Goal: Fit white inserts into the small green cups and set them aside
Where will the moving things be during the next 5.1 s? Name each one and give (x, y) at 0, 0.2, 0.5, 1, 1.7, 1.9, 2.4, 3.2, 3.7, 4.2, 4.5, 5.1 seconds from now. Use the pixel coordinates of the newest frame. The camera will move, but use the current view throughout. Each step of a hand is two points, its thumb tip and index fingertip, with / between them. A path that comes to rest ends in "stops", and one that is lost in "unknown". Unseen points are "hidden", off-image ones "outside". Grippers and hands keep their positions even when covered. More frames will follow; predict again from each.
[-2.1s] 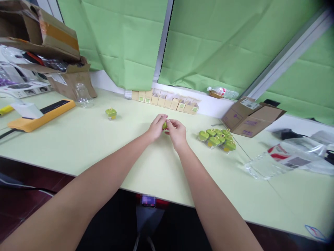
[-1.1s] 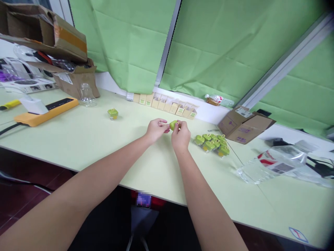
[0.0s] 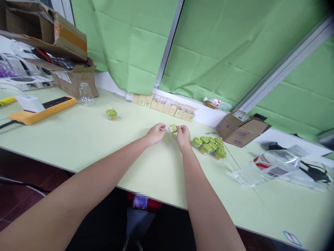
small green cup: (173, 129) (168, 130) (174, 129) (167, 131) (162, 135) (164, 134) (171, 137) (189, 138) (196, 139) stops
small green cup: (111, 113) (111, 113) (111, 113) (111, 113) (111, 113) (111, 113) (111, 113) (111, 113) (111, 113) (144, 126) (165, 134) (171, 128)
small clear plastic cover: (112, 118) (112, 118) (112, 118) (112, 118) (112, 118) (112, 118) (112, 118) (112, 118) (112, 118) (143, 130) (164, 138) (160, 132)
small clear plastic cover: (173, 137) (173, 137) (165, 136) (164, 138) (162, 140) (164, 139) (171, 141) (189, 142) hidden hidden hidden hidden
left hand: (167, 131)/(167, 127) (166, 138)/(165, 124) (169, 144)/(170, 127) (161, 145)/(167, 130) (166, 143)/(165, 138) (167, 140)/(169, 135) (166, 138)/(167, 132) (164, 136)/(165, 132) (144, 113)/(143, 108) (142, 121)/(140, 114) (167, 142)/(169, 130) (160, 136)/(162, 128)
right hand: (179, 126)/(178, 128) (173, 126)/(172, 130) (178, 124)/(178, 127) (170, 126)/(169, 128) (166, 132)/(166, 134) (168, 132)/(168, 133) (175, 133)/(173, 133) (174, 132)/(179, 126) (182, 129)/(194, 127) unknown

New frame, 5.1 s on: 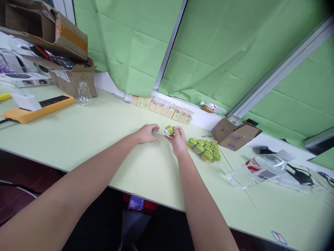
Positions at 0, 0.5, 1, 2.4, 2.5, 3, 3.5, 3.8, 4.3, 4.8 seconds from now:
small green cup: (169, 130) (167, 131) (162, 133) (159, 127) (159, 127) (164, 131) (165, 130) (165, 131) (165, 129) (157, 128)
small clear plastic cover: (158, 134) hidden hidden hidden hidden (146, 126) (146, 126) (146, 126) (146, 126) hidden
left hand: (158, 138)/(160, 130) (158, 133)/(165, 125) (163, 139)/(169, 132) (163, 134)/(163, 125) (163, 134)/(163, 125) (164, 138)/(170, 130) (166, 138)/(171, 129) (165, 137)/(171, 129) (167, 136)/(171, 127) (160, 135)/(162, 124)
right hand: (173, 127)/(173, 129) (165, 131)/(166, 131) (164, 133)/(162, 133) (162, 139)/(163, 134) (165, 134)/(165, 131) (165, 133)/(164, 132) (166, 133)/(164, 132) (166, 132)/(164, 130) (167, 131)/(167, 131) (171, 131)/(171, 130)

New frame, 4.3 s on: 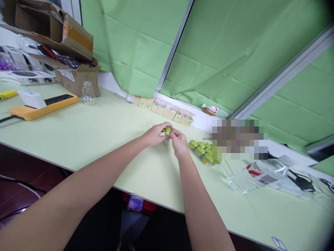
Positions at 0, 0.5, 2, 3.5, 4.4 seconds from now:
small green cup: (168, 130) (159, 130) (156, 135) (156, 137) (158, 140)
left hand: (168, 137)/(173, 129) (161, 136)/(164, 125) (160, 139)/(161, 135) (160, 142)/(161, 136) (160, 142)/(164, 142)

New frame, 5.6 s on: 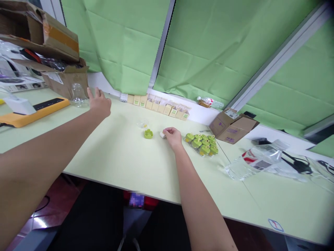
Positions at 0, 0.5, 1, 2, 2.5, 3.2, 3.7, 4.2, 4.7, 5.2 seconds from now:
small green cup: (148, 134) (148, 134) (148, 134) (148, 134) (149, 134) (151, 133) (153, 130) (154, 128) (157, 132) (156, 133)
left hand: (110, 105)/(108, 102) (134, 116)/(136, 115) (135, 116)/(138, 116) (150, 127)/(151, 125) (151, 131)/(152, 127) (154, 141)/(154, 133) (155, 136)/(157, 127) (156, 132)/(160, 128) (156, 133)/(162, 131) (155, 133)/(161, 131)
right hand: (164, 129)/(165, 130) (180, 127)/(175, 129) (173, 129)/(172, 131) (164, 129)/(164, 132) (164, 129)/(165, 130) (163, 126)/(165, 127) (163, 126)/(163, 126) (158, 130)/(156, 130) (159, 131)/(156, 133) (158, 132)/(155, 134)

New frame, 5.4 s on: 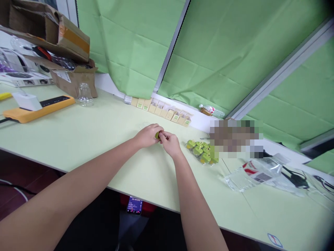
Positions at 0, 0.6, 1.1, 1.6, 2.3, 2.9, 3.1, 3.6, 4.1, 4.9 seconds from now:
small green cup: (158, 135) (158, 135) (162, 133) (163, 134) (165, 132) (158, 126) (158, 127) (158, 128) (158, 128) (157, 126)
white insert: (165, 139) (165, 139) (165, 139) (165, 139) (165, 139) (165, 139) (165, 139) (166, 137) (164, 131) (166, 130)
left hand: (159, 138)/(163, 135) (161, 139)/(165, 135) (162, 137)/(168, 131) (165, 141)/(170, 132) (163, 130)/(163, 131) (157, 123)/(157, 126) (157, 123)/(157, 127) (157, 124)/(156, 128) (159, 123)/(157, 127) (157, 121)/(155, 126)
right hand: (161, 135)/(157, 137) (160, 135)/(158, 134) (162, 132)/(162, 133) (162, 133)/(164, 135) (164, 131)/(165, 131) (165, 133)/(168, 130) (163, 142)/(163, 135) (168, 136)/(167, 133) (163, 131)/(166, 128) (165, 131)/(168, 128)

